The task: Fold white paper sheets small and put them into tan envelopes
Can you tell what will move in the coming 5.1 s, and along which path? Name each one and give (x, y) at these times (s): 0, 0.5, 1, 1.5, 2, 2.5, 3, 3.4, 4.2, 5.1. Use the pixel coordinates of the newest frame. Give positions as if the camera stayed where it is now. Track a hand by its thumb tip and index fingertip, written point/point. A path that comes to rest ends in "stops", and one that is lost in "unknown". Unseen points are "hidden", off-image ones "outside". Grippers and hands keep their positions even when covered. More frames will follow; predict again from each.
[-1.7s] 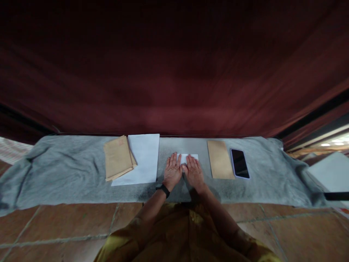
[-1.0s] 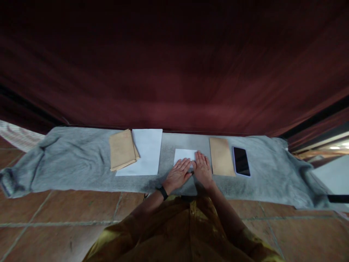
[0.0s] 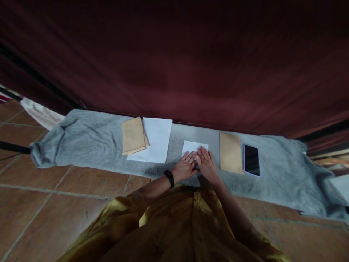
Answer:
left hand: (199, 172)/(199, 160) (200, 171)/(200, 158) (201, 157)/(198, 145) (192, 151)/(189, 141) (190, 151)/(189, 140) (189, 151)/(186, 140) (196, 155)/(196, 145) (195, 156)/(195, 146) (197, 160)/(193, 147) (187, 149)/(186, 145)
right hand: (197, 159)/(197, 150) (200, 167)/(201, 156) (199, 166)/(201, 156) (200, 164)/(202, 154) (194, 153)/(197, 145) (202, 152)/(206, 144) (202, 152)/(207, 144) (201, 154)/(205, 146) (207, 149)/(206, 151) (206, 153)/(205, 151)

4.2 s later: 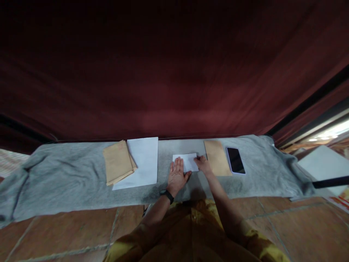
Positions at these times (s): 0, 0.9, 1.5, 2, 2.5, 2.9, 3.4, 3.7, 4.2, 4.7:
left hand: (189, 172)/(182, 160) (177, 163)/(175, 160) (175, 170)/(177, 163) (188, 169)/(184, 159) (183, 168)/(181, 158) (180, 166)/(175, 157) (191, 169)/(189, 159) (191, 170)/(192, 160) (198, 165)/(199, 157) (196, 173)/(199, 164)
right hand: (195, 159)/(195, 161) (195, 163)/(194, 161) (197, 165)/(197, 159) (198, 164)/(197, 160) (187, 167)/(189, 158) (192, 167)/(195, 157) (194, 168)/(195, 158) (194, 179)/(192, 169) (197, 179)/(193, 171) (199, 180)/(194, 174)

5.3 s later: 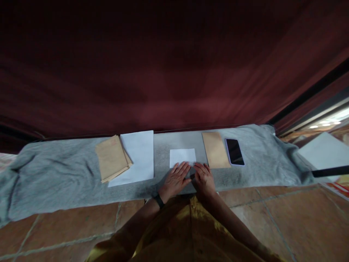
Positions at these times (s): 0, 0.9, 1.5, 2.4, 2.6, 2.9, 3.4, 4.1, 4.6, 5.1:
left hand: (190, 180)/(191, 167) (186, 170)/(183, 159) (182, 161)/(178, 151) (184, 162)/(178, 151) (184, 161)/(178, 151) (183, 160)/(179, 151) (178, 155)/(180, 154) (182, 163)/(181, 154) (185, 167)/(184, 155) (187, 167)/(185, 156)
right hand: (198, 173)/(192, 167) (190, 166)/(190, 156) (186, 161)/(187, 153) (195, 157)/(195, 154) (195, 157)/(194, 156) (193, 155)/(190, 156) (187, 163)/(182, 157) (189, 166)/(189, 157) (186, 164)/(183, 157) (189, 163)/(189, 153)

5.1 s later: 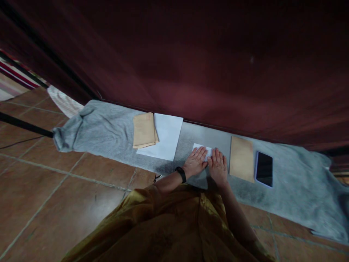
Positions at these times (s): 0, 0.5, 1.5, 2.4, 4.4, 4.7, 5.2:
left hand: (207, 163)/(207, 152) (202, 159)/(200, 147) (199, 158)/(195, 147) (208, 164)/(208, 152) (205, 159)/(201, 147) (205, 159)/(201, 147) (201, 158)/(202, 147)
right hand: (210, 160)/(213, 151) (212, 160)/(217, 151) (207, 158)/(211, 149) (206, 173)/(208, 162) unknown

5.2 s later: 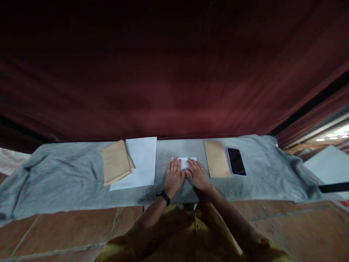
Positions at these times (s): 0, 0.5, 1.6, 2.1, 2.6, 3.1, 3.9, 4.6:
left hand: (182, 171)/(180, 161) (190, 170)/(187, 160) (188, 171)/(185, 161) (181, 171)/(176, 161) (186, 171)/(183, 161) (182, 171)/(179, 161) (181, 170)/(177, 160) (184, 171)/(177, 160)
right hand: (188, 171)/(187, 162) (193, 169)/(192, 159) (193, 174)/(192, 164) (189, 170)/(192, 160) (191, 170)/(193, 160) (189, 179)/(190, 169) (190, 175)/(191, 165) (191, 171)/(192, 162)

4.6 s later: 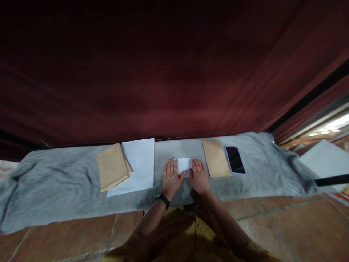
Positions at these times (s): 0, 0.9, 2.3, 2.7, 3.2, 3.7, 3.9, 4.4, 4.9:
left hand: (184, 172)/(176, 161) (189, 169)/(186, 159) (183, 174)/(176, 162) unknown
right hand: (190, 172)/(191, 162) (189, 185)/(187, 173) (190, 176)/(193, 166) (187, 170)/(189, 160) (190, 167)/(195, 158) (188, 176)/(191, 165) (189, 176)/(191, 165) (190, 177)/(191, 165) (192, 176)/(191, 165)

